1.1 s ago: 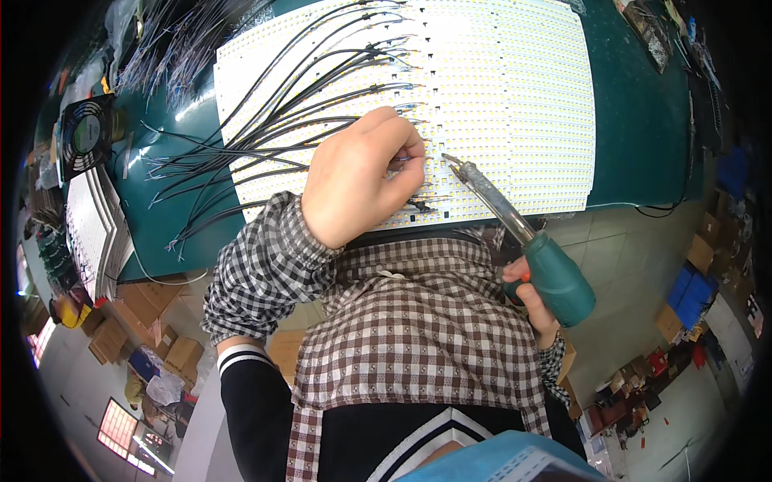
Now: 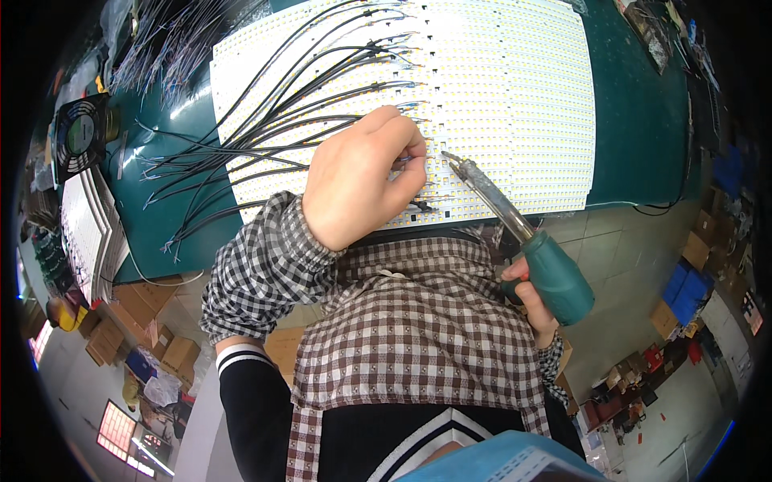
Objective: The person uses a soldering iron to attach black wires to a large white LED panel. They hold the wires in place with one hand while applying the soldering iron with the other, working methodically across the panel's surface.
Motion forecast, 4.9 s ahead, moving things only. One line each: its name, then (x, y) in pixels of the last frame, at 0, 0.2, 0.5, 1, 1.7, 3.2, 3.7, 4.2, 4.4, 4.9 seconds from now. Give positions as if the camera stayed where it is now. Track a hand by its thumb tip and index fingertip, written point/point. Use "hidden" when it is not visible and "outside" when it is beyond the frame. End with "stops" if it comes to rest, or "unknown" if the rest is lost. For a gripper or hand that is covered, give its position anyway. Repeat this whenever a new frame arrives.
green soldering gun: (537, 249) (537, 250) (545, 247) (550, 243) (541, 249) (535, 250) (551, 245) (561, 245) (559, 242) (555, 243)
black wire: (265, 201) (265, 201) (279, 199) (278, 194) (287, 190) (290, 184) (296, 175) stops
black wire: (277, 159) (277, 159) (277, 159) (277, 159) (277, 159) (277, 159) (288, 155) (233, 227) stops
left hand: (410, 159)/(410, 153) (411, 159)/(409, 153) (410, 183)/(414, 170) (407, 180)/(413, 172) (413, 165)/(410, 163) (415, 162)/(410, 158) (399, 205)/(403, 197) (421, 182)/(434, 174) (406, 178)/(414, 174) (411, 168)/(408, 164)
right hand: (499, 286)/(520, 245) (500, 285)/(520, 247) (509, 283)/(525, 248) (530, 279)/(528, 242) (504, 287)/(522, 245) (500, 287)/(518, 248) (529, 282)/(527, 252) (541, 285)/(534, 239) (538, 285)/(532, 238) (536, 284)/(532, 233)

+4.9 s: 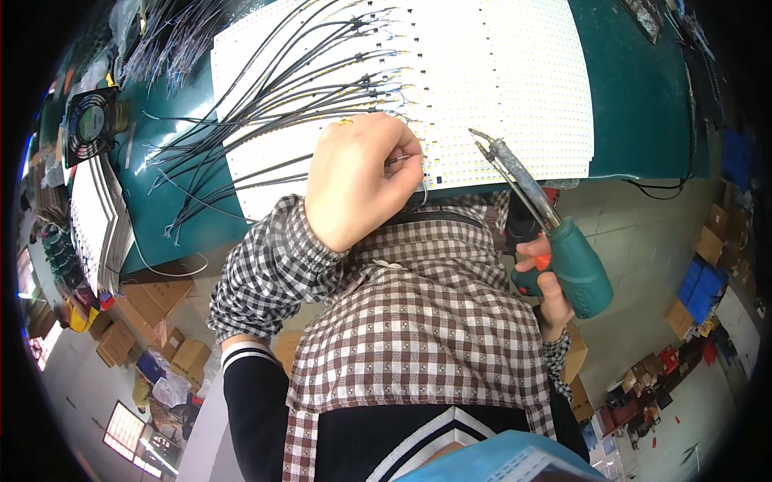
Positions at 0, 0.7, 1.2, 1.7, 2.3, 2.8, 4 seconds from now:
green soldering gun: (560, 235) (534, 245) (528, 241) (536, 243) (552, 234) (561, 232) (550, 238)
black wire: (235, 216) (235, 216) (235, 216) (235, 216) (247, 217) (250, 220) (261, 189)
left hand: (410, 159)/(407, 155) (408, 157)/(405, 156) (409, 157)/(404, 157) (408, 157)/(405, 157) (413, 204)/(408, 195) (399, 177)/(396, 172) (413, 166)/(409, 164)
right hand: (540, 277)/(536, 227) (499, 284)/(520, 242) (495, 282)/(519, 237) (500, 283)/(520, 241) (534, 275)/(529, 245) (541, 276)/(532, 238) (526, 280)/(533, 235)

